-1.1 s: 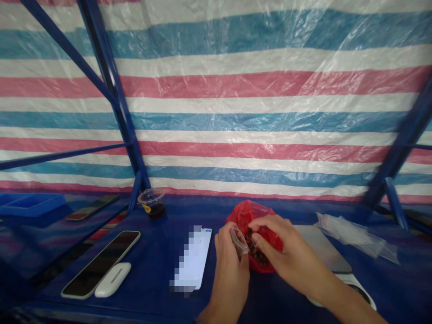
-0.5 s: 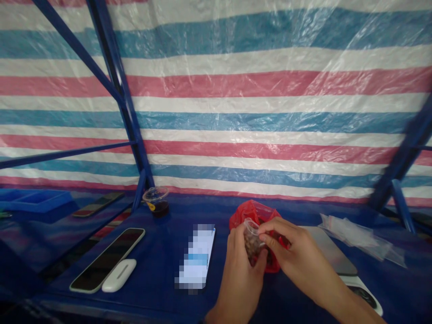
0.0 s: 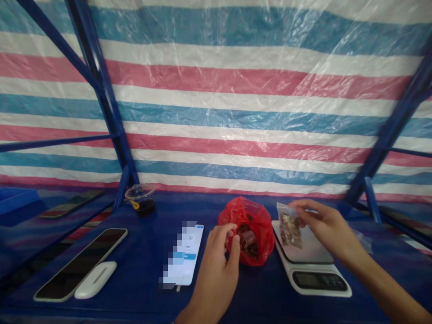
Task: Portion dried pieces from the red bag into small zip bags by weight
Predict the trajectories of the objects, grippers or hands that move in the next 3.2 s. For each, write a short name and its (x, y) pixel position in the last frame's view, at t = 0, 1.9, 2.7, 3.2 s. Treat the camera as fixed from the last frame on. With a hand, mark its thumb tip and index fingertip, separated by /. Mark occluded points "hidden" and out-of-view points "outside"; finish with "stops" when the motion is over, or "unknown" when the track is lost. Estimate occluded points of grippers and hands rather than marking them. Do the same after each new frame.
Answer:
small clear zip bag of dried pieces: (290, 227) (296, 230) (245, 236) (254, 241)
left hand: (235, 234)/(238, 228) (265, 288)/(277, 294) (247, 237)/(259, 237) (248, 236)/(255, 246)
right hand: (295, 209)/(288, 207) (293, 223)/(289, 218) (247, 230)/(231, 215) (248, 220)/(242, 213)

